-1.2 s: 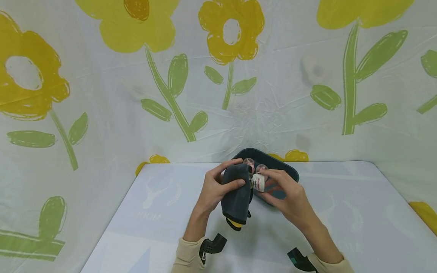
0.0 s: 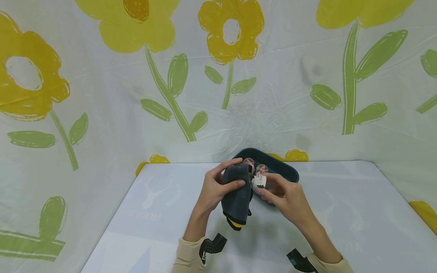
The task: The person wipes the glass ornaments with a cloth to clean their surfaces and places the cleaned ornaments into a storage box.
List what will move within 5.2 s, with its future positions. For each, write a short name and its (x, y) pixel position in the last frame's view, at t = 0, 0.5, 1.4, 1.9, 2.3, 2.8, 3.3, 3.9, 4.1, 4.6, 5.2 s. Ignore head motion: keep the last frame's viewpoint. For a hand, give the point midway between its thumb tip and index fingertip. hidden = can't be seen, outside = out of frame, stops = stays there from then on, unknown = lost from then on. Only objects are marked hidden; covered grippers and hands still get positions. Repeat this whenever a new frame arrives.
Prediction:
snow globe with white base and red figure: (256, 181) (255, 181) (261, 179) (265, 178) (265, 179) (271, 175) (271, 175) (272, 174) (272, 173) (270, 172) (264, 176)
right hand: (259, 186) (258, 184) (263, 180) (267, 177) (267, 180) (269, 176) (271, 176) (272, 175) (272, 175) (271, 173) (264, 181)

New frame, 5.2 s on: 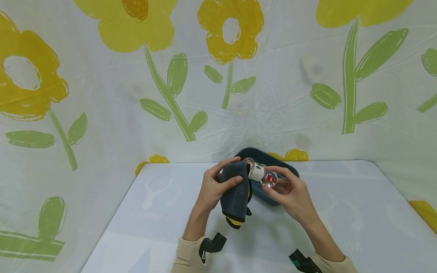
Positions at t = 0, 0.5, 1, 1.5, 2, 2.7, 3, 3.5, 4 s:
snow globe with white base and red figure: (264, 176) (257, 179) (259, 184) stops
left hand: (238, 169) (236, 168) (242, 172) (242, 172) (242, 172) (245, 175) stops
right hand: (264, 180) (261, 183) (260, 185) (257, 184) stops

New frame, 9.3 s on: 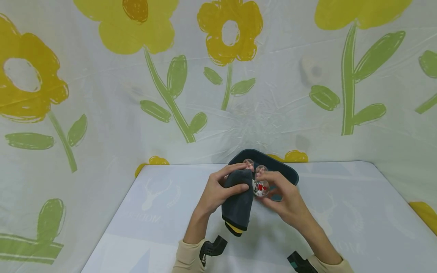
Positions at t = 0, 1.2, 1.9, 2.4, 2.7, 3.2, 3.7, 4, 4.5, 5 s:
snow globe with white base and red figure: (259, 187) (262, 186) (265, 181) (270, 179) (270, 179) (273, 177) (277, 175) (278, 173) (277, 172) (275, 175)
left hand: (246, 177) (249, 180) (237, 173) (238, 173) stops
right hand: (258, 189) (259, 183) (266, 178) (268, 178) (267, 177) (271, 175) stops

